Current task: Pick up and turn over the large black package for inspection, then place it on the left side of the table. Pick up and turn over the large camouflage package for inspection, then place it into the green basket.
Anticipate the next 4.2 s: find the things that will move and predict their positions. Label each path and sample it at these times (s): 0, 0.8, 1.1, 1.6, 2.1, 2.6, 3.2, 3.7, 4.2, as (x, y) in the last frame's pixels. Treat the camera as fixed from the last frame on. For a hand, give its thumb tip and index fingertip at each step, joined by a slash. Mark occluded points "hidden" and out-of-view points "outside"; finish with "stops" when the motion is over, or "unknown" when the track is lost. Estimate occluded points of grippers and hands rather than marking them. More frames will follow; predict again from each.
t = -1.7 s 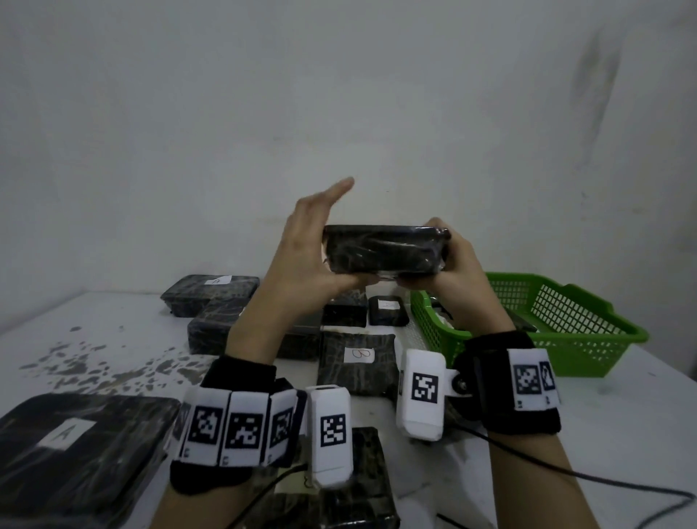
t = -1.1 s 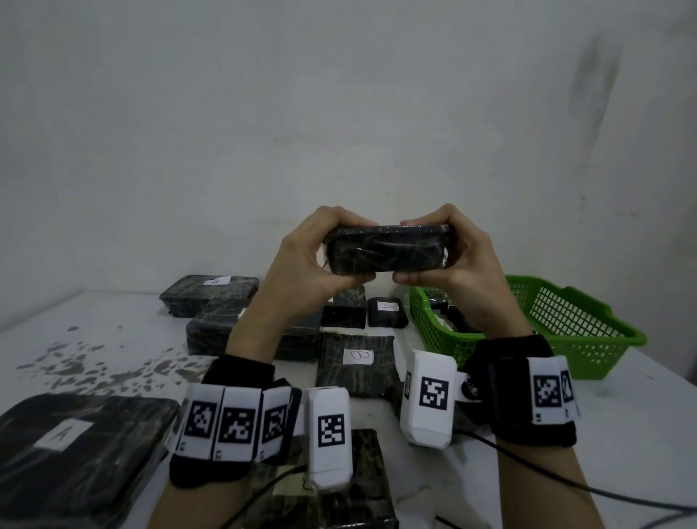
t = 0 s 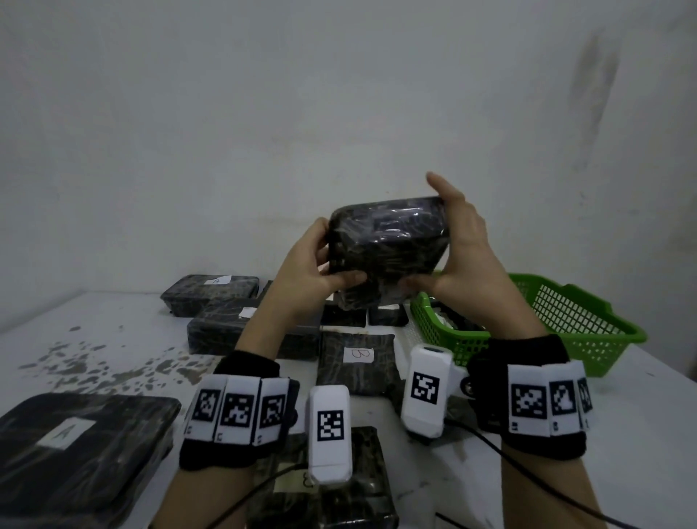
large black package with blue B label: (387, 247) (380, 246) (374, 241) (318, 238) (189, 304) (124, 370) (131, 373) (148, 365) (148, 365)
large camouflage package with yellow B label: (320, 485) (320, 485) (320, 485) (320, 485) (320, 485) (320, 485) (320, 485) (320, 485) (309, 375)
left hand: (362, 276)/(355, 235) (376, 273)/(362, 231) (369, 258)/(367, 204) (354, 259)/(360, 180) (198, 267)/(189, 246) (39, 379)/(69, 374) (53, 413)/(93, 389) (241, 382)/(216, 399) (292, 356)/(254, 374)
right hand: (398, 280)/(414, 182) (389, 270)/(411, 237) (389, 262)/(392, 205) (394, 201)/(381, 201) (247, 278)/(250, 263) (193, 350)/(199, 341) (199, 370)/(200, 369) (320, 399)/(322, 390) (368, 371)/(379, 388)

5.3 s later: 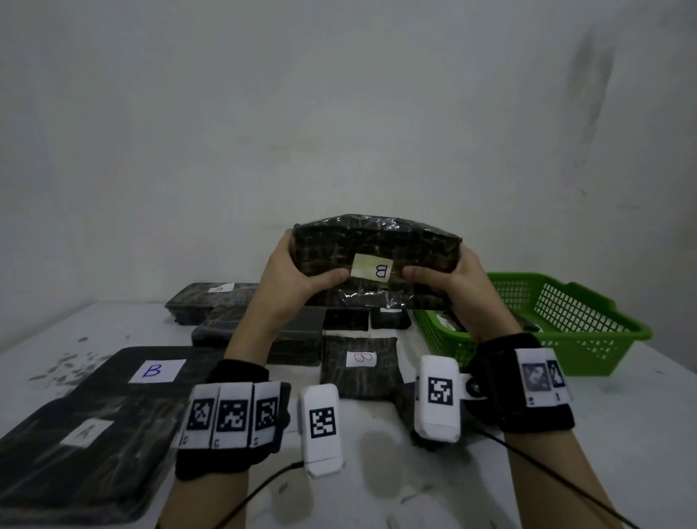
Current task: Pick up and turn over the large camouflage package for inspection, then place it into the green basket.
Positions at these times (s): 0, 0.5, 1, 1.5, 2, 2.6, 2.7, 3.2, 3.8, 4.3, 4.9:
large camouflage package with yellow B label: (376, 261) (370, 261) (391, 274) (382, 274) (376, 266) (404, 265) (391, 271) (381, 280) (376, 292) (381, 308) (385, 310)
left hand: (347, 267)/(325, 236) (343, 270)/(319, 246) (323, 233)/(320, 219) (374, 281)/(339, 263) (361, 268)/(327, 243) (369, 259)/(333, 252) (372, 273)/(359, 259) (377, 269)/(358, 261) (366, 267)/(347, 248) (381, 275)/(370, 257) (365, 253)/(353, 245)
right hand: (398, 271)/(410, 243) (399, 268)/(420, 248) (454, 240)/(457, 213) (409, 287)/(419, 247) (400, 279)/(423, 239) (415, 269)/(421, 248) (400, 272)/(407, 249) (398, 280)/(393, 266) (402, 294)/(388, 278) (391, 275)/(393, 243) (383, 267)/(388, 239)

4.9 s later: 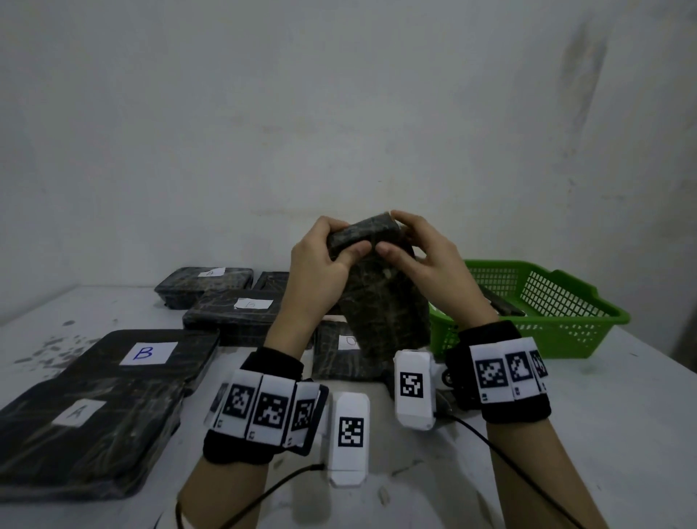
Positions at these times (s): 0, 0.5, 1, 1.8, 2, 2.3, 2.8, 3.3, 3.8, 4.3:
large camouflage package with yellow B label: (380, 292) (382, 280) (364, 250) (385, 264) (386, 269) (397, 257) (394, 262) (386, 266) (412, 261) (395, 268)
left hand: (361, 235)/(350, 227) (370, 255)/(346, 225) (333, 231)/(310, 220) (351, 242)/(337, 223) (349, 242)/(341, 219) (354, 239)/(342, 220) (360, 242)/(335, 235) (338, 245)/(342, 225) (380, 264)/(353, 204) (380, 259)/(379, 238)
right hand: (378, 249)/(384, 222) (386, 265)/(392, 263) (408, 241)/(415, 227) (459, 215)/(419, 293) (439, 232)/(418, 276) (425, 248)/(451, 222) (422, 244)/(446, 221) (410, 247)/(413, 225) (412, 258)/(413, 215) (397, 261)/(404, 237)

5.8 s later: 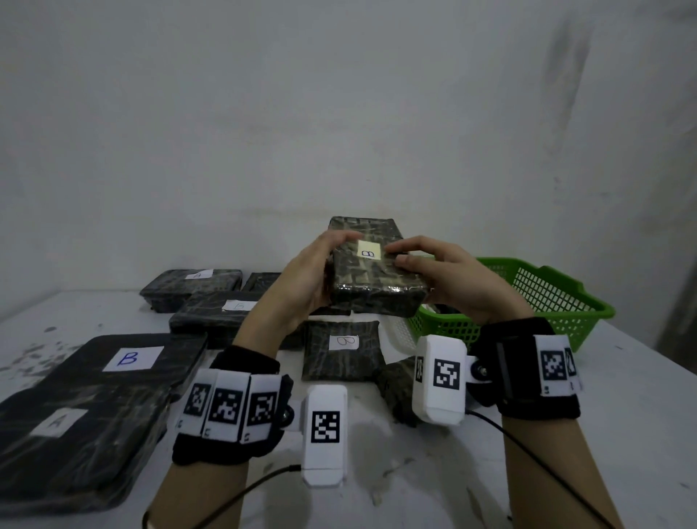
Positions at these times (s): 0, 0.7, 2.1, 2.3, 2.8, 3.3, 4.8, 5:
large camouflage package with yellow B label: (372, 263) (389, 268) (379, 276) (383, 275) (378, 251) (428, 262) (495, 289) (506, 298)
left hand: (346, 237)/(368, 236) (339, 216)/(370, 247) (360, 252)/(350, 228) (356, 255)/(344, 235) (319, 251)/(345, 238) (385, 269)/(381, 240) (456, 276)/(452, 265) (443, 276)/(436, 268)
right hand: (393, 262)/(382, 254) (410, 251)/(404, 263) (406, 259)/(398, 243) (399, 255)/(391, 241) (405, 211)/(417, 196) (477, 235)/(471, 248) (527, 302)/(523, 299) (511, 279)/(495, 281)

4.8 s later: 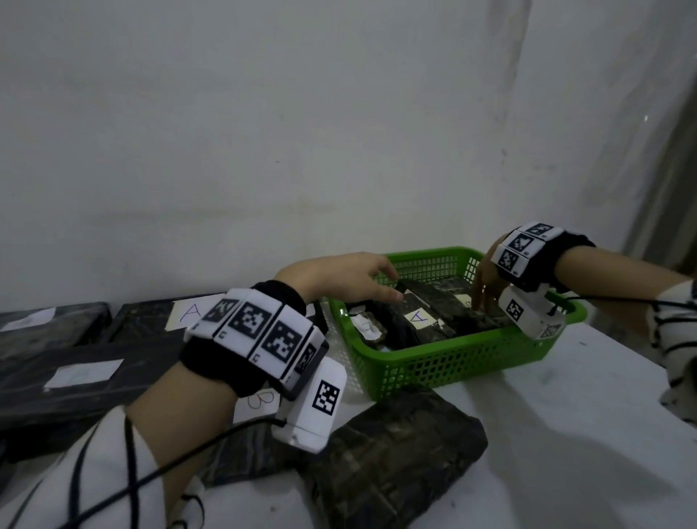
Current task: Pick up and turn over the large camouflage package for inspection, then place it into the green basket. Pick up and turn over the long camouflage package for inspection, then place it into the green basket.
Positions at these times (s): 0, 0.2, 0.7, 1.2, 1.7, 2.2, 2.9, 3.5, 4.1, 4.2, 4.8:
large camouflage package with yellow B label: (454, 303) (483, 331) stops
long camouflage package with red B label: (392, 458) (392, 458) (395, 451) (364, 406) (331, 287) (309, 303) (313, 265) (313, 250) (294, 246) (291, 246) (287, 264)
left hand: (404, 293)/(397, 274) (386, 297)/(376, 282) (328, 488)/(283, 518) (331, 430)/(301, 414) (272, 294)/(247, 265) (240, 310)/(234, 293) (247, 304)/(205, 262) (247, 302)/(168, 212) (220, 267)/(179, 229) (216, 276)/(148, 195) (200, 293)/(157, 205)
right hand: (487, 306)/(481, 299) (469, 282)/(449, 283) (407, 393)/(432, 377) (384, 423)/(416, 432) (387, 297)/(386, 267) (363, 310)/(350, 287) (380, 223)/(358, 246) (365, 266)/(353, 229) (339, 254)/(344, 218) (326, 271)/(355, 193) (332, 274)/(357, 225)

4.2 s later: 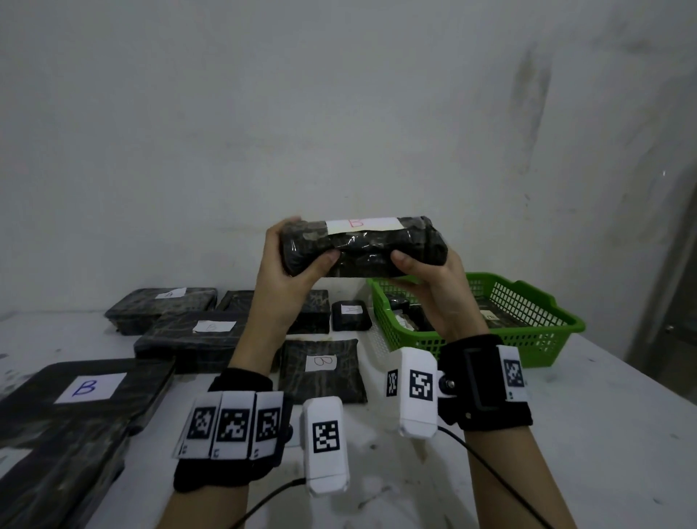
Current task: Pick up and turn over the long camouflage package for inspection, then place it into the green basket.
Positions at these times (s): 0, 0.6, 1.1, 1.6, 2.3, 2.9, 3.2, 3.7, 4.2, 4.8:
long camouflage package with red B label: (364, 247) (363, 254) (353, 269) (353, 268) (354, 259) (348, 262) (358, 257) (347, 260) (366, 289) (361, 267)
left hand: (335, 252)/(304, 213) (337, 252)/(309, 218) (325, 270)/(296, 229) (328, 253)/(305, 230) (315, 236)/(304, 233) (315, 247)/(310, 245) (320, 235)/(321, 236) (314, 233)/(307, 234) (349, 277)/(332, 227) (356, 304)/(351, 258)
right hand: (385, 256)/(403, 219) (390, 254)/(404, 233) (378, 270)/(396, 229) (375, 267)/(394, 232) (393, 240)/(399, 237) (383, 241)/(386, 243) (396, 225)/(399, 231) (381, 246)/(382, 236) (354, 287)/(365, 259) (357, 295)/(368, 282)

